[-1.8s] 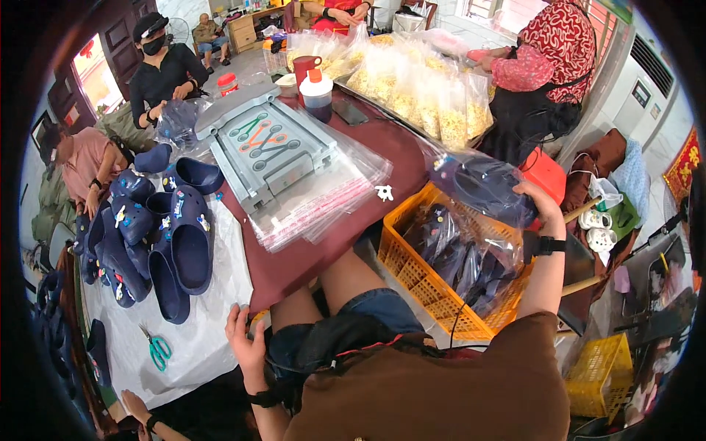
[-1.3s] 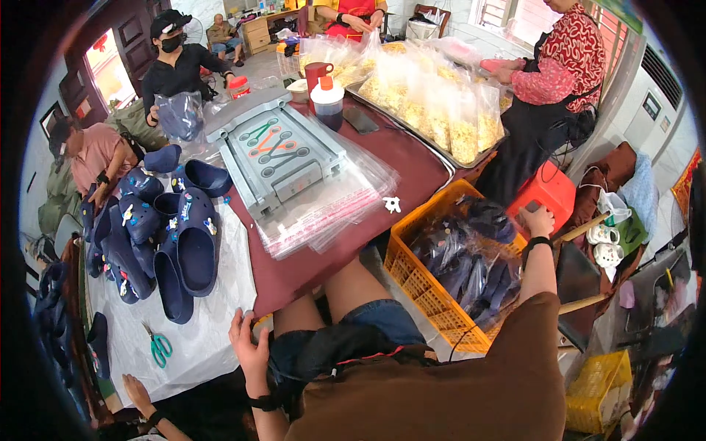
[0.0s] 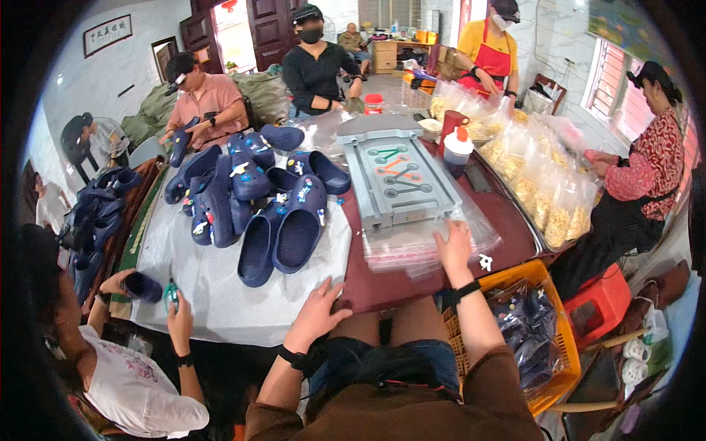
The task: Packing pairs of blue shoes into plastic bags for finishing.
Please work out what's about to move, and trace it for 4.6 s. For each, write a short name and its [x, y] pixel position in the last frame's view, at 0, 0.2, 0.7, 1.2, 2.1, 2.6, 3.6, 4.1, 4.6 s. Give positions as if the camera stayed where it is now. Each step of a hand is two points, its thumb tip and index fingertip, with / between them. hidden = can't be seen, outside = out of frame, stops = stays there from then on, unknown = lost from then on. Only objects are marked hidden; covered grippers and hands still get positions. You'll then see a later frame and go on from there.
clear plastic bag: hidden [431, 238] [431, 239] [426, 236] [356, 229] [313, 262] [313, 268] [235, 281] [264, 275]
navy clog with charms: [300, 224] [300, 224] [300, 224] [300, 224] [300, 224] [300, 224] [300, 224] [300, 223] [328, 235]
left hand: [348, 313]/[341, 286] [351, 320]/[345, 290] [349, 322]/[345, 291] [347, 323]/[345, 291] [331, 305]/[304, 275] [278, 309]/[247, 296] [301, 310]/[305, 299] [226, 323]/[229, 303] [247, 312]/[256, 299]
right hand: [435, 230]/[441, 225] [453, 233]/[466, 231] [463, 227]/[468, 229] [466, 211]/[472, 216] [433, 264]/[439, 264] [382, 280]/[391, 282] [380, 269]/[383, 274] [285, 275]/[291, 256] [341, 280]/[349, 263]

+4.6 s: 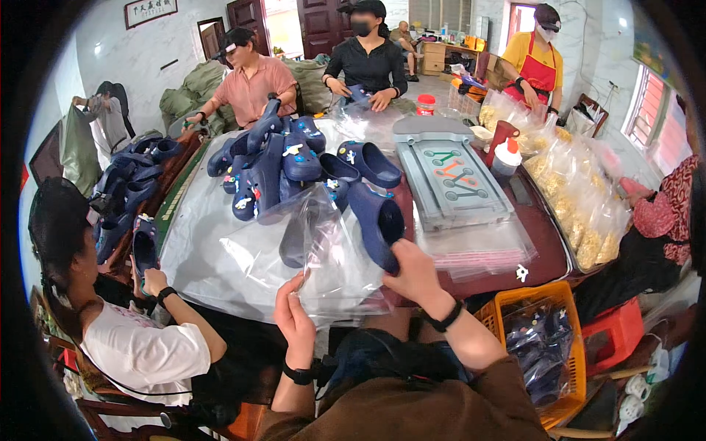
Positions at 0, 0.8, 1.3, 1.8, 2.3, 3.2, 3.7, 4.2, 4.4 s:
clear plastic bag: [309, 256] [374, 238] [364, 240] [356, 235] [372, 227] [374, 243] [371, 249] [375, 242] [373, 249]
navy clog with charms: [377, 225] [496, 330] [458, 301] [431, 292] [414, 283] [394, 270] [393, 257] [403, 244] [401, 252]
left hand: [289, 290]/[300, 278] [392, 247]/[398, 237] [398, 258]/[405, 244] [401, 266]/[415, 247] [416, 272]/[434, 255] [376, 295]/[353, 262] [356, 300]/[356, 264] [339, 297]/[346, 274] [342, 293]/[330, 267]
right hand: [385, 271]/[396, 254] [566, 368]/[575, 330] [471, 355]/[487, 331] [438, 350]/[450, 332] [427, 340]/[439, 319] [409, 307]/[412, 290] [396, 308]/[404, 287] [405, 296]/[414, 280] [401, 295]/[410, 280]

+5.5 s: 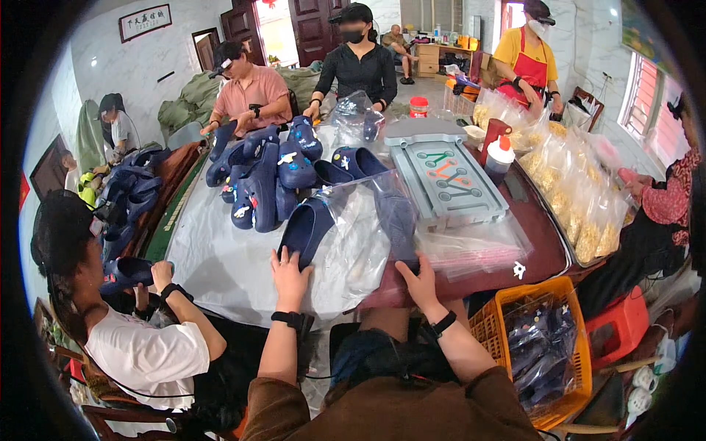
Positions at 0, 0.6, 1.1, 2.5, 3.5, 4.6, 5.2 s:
navy clog with charms: [395, 218] [397, 219] [382, 200] [390, 210] [390, 210] [379, 220] [384, 231]
navy clog with charms: [306, 229] [300, 208] [411, 227] [434, 305] [398, 270] [356, 245] [349, 243]
left hand: [310, 266]/[296, 250] [288, 276]/[291, 274] [373, 287]/[382, 283] [370, 258]/[369, 251] [367, 256]/[370, 244] [385, 312]/[346, 277] [366, 305]/[301, 266]
right hand: [398, 263]/[408, 256] [405, 258]/[412, 256] [409, 280]/[421, 258] [479, 348]/[474, 313] [425, 300]/[434, 269] [388, 280]/[399, 256] [393, 300]/[403, 278]

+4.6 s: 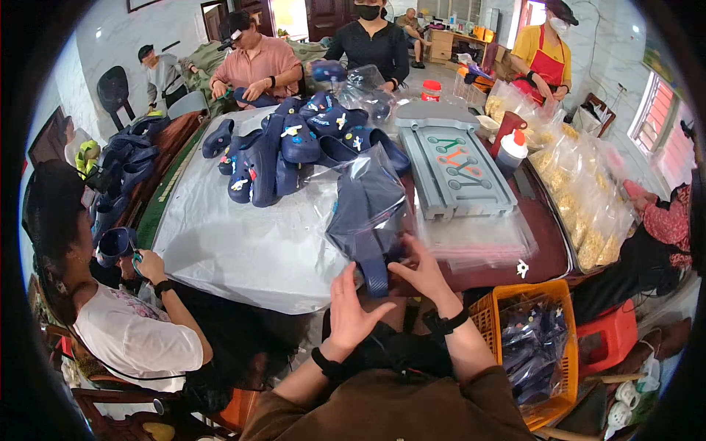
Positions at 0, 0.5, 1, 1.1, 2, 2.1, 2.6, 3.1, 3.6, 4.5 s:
clear plastic bag: [366, 215] [370, 221] [370, 212] [368, 214] [377, 204] [379, 204] [374, 214] [382, 247] [382, 244] [390, 245]
navy clog with charms: [386, 204] [393, 217] [392, 207] [389, 208] [399, 197] [401, 196] [396, 208] [400, 239] [405, 235] [415, 234]
navy clog with charms: [360, 229] [352, 226] [349, 223] [348, 222] [361, 209] [362, 209] [359, 218] [363, 244] [362, 241] [373, 241]
left hand: [384, 301]/[346, 262] [364, 292]/[299, 247] [333, 266]/[326, 248] [331, 264]/[329, 250] [348, 252]/[336, 229] [347, 252]/[347, 238] [347, 273]/[344, 253] [342, 300]/[337, 277] [389, 314]/[360, 267] [377, 310]/[370, 302]
right hand: [388, 267]/[402, 243] [393, 289]/[405, 266] [355, 299]/[345, 255] [352, 297]/[346, 253] [365, 270]/[375, 228] [366, 270]/[376, 226] [359, 279]/[377, 241] [405, 315]/[433, 267] [429, 289]/[431, 285] [401, 306]/[423, 274]

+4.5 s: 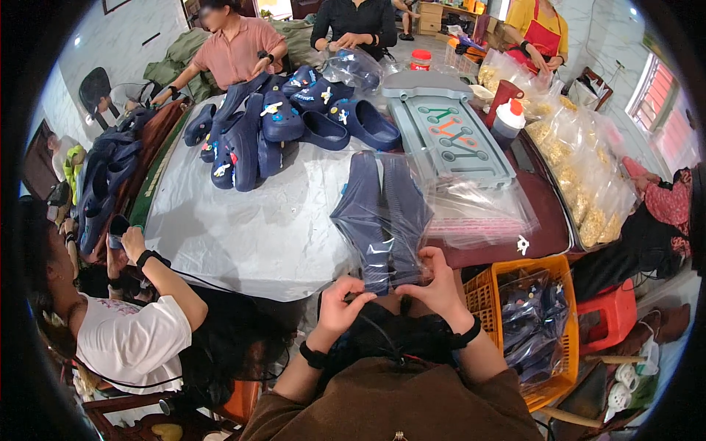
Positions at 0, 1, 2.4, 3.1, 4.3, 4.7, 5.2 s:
clear plastic bag: [382, 224] [380, 218] [389, 220] [380, 224] [371, 226] [482, 231] [580, 330]
navy clog with charms: [407, 215] [405, 202] [406, 210] [397, 218] [387, 207] [485, 229] [590, 329]
navy clog with charms: [363, 220] [365, 210] [365, 219] [358, 227] [359, 230] [454, 249] [572, 330]
left hand: [371, 294]/[363, 286] [365, 283]/[367, 282] [379, 296]/[370, 256] [356, 287]/[357, 277] [344, 289]/[341, 292] [340, 281]/[341, 281] [335, 275]/[336, 278]
right hand: [397, 290]/[418, 254] [402, 261]/[394, 238] [387, 284]/[438, 224] [399, 293]/[434, 229] [409, 288]/[419, 224] [503, 303]/[520, 240] [610, 361]/[604, 349]

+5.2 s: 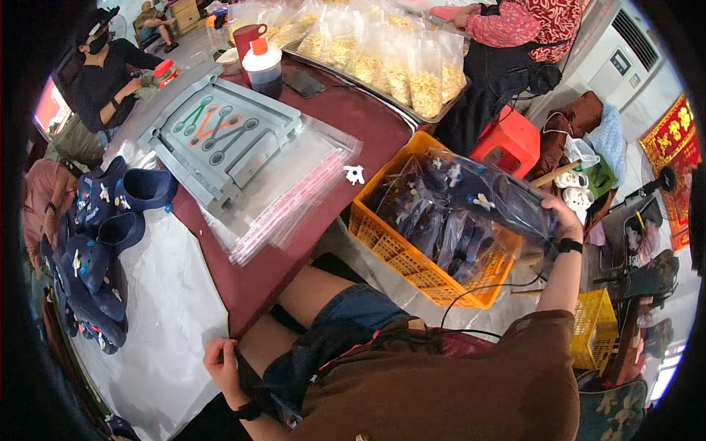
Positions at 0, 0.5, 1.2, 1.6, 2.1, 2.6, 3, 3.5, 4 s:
clear plastic bag: [489, 196] [475, 243] [441, 287] stops
navy clog with charms: [499, 187] [488, 239] hidden hidden hidden hidden hidden hidden hidden
navy clog with charms: [480, 201] [466, 244] hidden hidden hidden hidden hidden hidden hidden
clear plastic bag: hidden hidden [282, 188] [281, 184] [274, 186] [261, 190] [181, 259] [197, 308] [190, 294]
left hand: [229, 343]/[232, 345] [228, 343]/[231, 345] [238, 337]/[238, 338] [241, 335]/[238, 338] [242, 335]/[239, 338] [241, 333]/[237, 334] [234, 343]/[212, 322] [211, 350]/[193, 350] [220, 352]/[192, 346]
right hand: [546, 204]/[529, 193] [471, 267]/[477, 267] [275, 192]/[275, 178] [270, 184]/[273, 178] [271, 161]/[275, 159] [346, 142]/[345, 142] [225, 313]/[215, 308] [241, 309]/[228, 271] [236, 277]/[228, 247]

